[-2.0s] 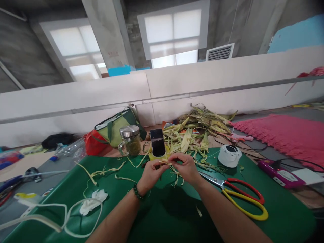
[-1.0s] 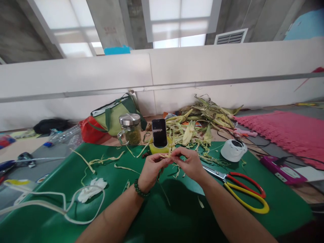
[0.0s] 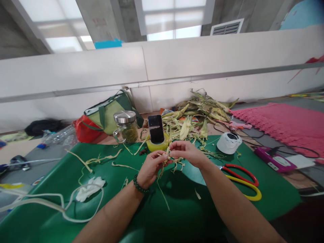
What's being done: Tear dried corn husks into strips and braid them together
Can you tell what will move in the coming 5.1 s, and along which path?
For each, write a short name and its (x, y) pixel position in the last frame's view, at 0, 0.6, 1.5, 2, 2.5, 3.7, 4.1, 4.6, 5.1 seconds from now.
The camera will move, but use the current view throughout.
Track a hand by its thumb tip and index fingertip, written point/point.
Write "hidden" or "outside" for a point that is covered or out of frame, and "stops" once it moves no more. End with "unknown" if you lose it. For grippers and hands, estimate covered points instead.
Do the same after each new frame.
braided corn husk strips: (166, 157) (166, 160) (167, 159) (156, 153) (156, 153) (152, 152) (159, 151) (185, 158) (200, 178)
left hand: (171, 155)/(167, 155) (173, 156)/(167, 155) (172, 156)/(167, 155) (160, 150)/(156, 148) (160, 149)/(156, 144) (156, 150)/(154, 147) (164, 151)/(161, 148) (194, 157)/(186, 153) (208, 184)/(197, 173)
right hand: (168, 155)/(168, 151) (165, 151)/(170, 155) (167, 149)/(170, 152) (191, 139)/(187, 138) (194, 138)/(194, 139) (197, 122)/(195, 126) (202, 130)/(198, 130) (275, 76)/(262, 85) (208, 172)/(205, 177)

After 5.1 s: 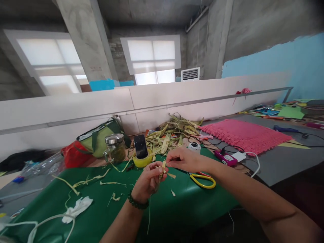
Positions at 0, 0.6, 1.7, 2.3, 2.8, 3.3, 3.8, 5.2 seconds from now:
braided corn husk strips: (164, 169) (164, 176) (160, 186) (157, 188) (154, 187) (156, 194) (157, 200) (150, 192)
left hand: (166, 169)/(163, 167) (169, 171)/(166, 168) (162, 184)/(161, 181) (159, 184)/(159, 184) (158, 183)/(156, 182) (157, 192)/(157, 189) (161, 199)/(159, 196) (153, 194)/(152, 193)
right hand: (168, 164)/(168, 168) (164, 166)/(165, 168) (162, 180)/(161, 183) (158, 178)/(160, 182) (166, 191)/(164, 193) (160, 186)/(161, 190) (157, 187)/(159, 191) (164, 206)/(161, 207)

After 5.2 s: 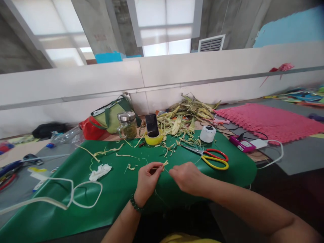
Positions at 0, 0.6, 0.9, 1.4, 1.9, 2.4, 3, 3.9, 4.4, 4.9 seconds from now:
braided corn husk strips: (163, 167) (165, 168) (170, 177) (165, 165) (160, 146) (162, 150) (162, 152) (162, 152) (156, 149) (162, 154)
left hand: (166, 168)/(165, 167) (164, 167)/(166, 166) (173, 178)/(171, 176) (168, 162)/(165, 162) (162, 145)/(161, 146) (164, 148)/(164, 149) (164, 148)/(165, 153) (164, 148)/(165, 152) (158, 143)/(157, 147) (165, 152)/(163, 153)
right hand: (175, 179)/(172, 180) (172, 183)/(168, 182) (168, 166)/(169, 171) (170, 164)/(168, 163) (160, 142)/(162, 145) (162, 147)/(162, 148) (162, 148)/(163, 150) (161, 147)/(165, 151) (161, 144)/(162, 147) (163, 150)/(162, 152)

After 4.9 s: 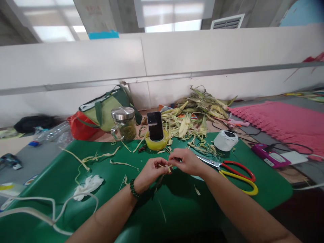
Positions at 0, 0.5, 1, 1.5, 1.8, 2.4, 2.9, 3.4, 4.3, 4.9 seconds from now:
braided corn husk strips: (168, 168) (168, 166) (160, 163) (159, 157) (163, 156) (167, 159) (167, 166) (168, 168) (169, 172) (169, 172)
left hand: (173, 167)/(170, 167) (171, 168)/(171, 160) (165, 158)/(163, 161) (164, 154)/(161, 155) (165, 163)/(165, 148) (166, 160)/(170, 152) (162, 161)/(163, 166) (167, 161)/(166, 168) (170, 168)/(167, 168) (171, 167)/(168, 169)
right hand: (169, 162)/(169, 165) (167, 158)/(169, 162) (168, 160)/(167, 164) (166, 162)/(165, 165) (166, 155)/(166, 159) (169, 159)/(174, 165) (169, 165)/(172, 170) (168, 164)/(174, 169) (172, 159)/(174, 163) (167, 156)/(169, 158)

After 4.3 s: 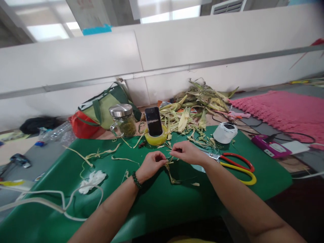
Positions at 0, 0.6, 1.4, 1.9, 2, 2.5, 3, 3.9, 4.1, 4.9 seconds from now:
left hand: (169, 162)/(166, 162) (170, 161)/(167, 163) (170, 161)/(165, 162) (168, 163)/(164, 161) (168, 162)/(164, 161) (160, 159)/(164, 162) stops
right hand: (170, 153)/(173, 157) (166, 150)/(167, 153) (168, 159)/(169, 161) (169, 163)/(168, 163) (169, 163)/(167, 161) (166, 158)/(165, 157) (166, 158)/(165, 157) (166, 158)/(168, 158) (165, 159)/(166, 157) (166, 153)/(167, 157)

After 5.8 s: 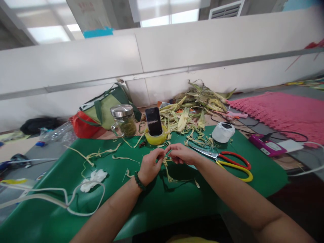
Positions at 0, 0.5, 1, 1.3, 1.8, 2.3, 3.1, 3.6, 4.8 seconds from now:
braided corn husk strips: (166, 163) (167, 163) (170, 163) (167, 158) (168, 157) (167, 157) (167, 154) (162, 155) (165, 158)
left hand: (162, 155)/(166, 155) (163, 155)/(167, 157) (164, 161)/(165, 164) (166, 154)/(162, 157) (166, 153)/(164, 158) (167, 155)/(162, 160) (168, 149)/(168, 152) (166, 146)/(161, 150) (167, 154)/(167, 158)
right hand: (166, 155)/(165, 154) (165, 153)/(168, 157) (173, 154)/(173, 157) (169, 147)/(172, 151) (168, 145)/(172, 150) (167, 147)/(172, 151) (165, 149)/(168, 151) (167, 148)/(168, 148) (168, 150)/(165, 149)

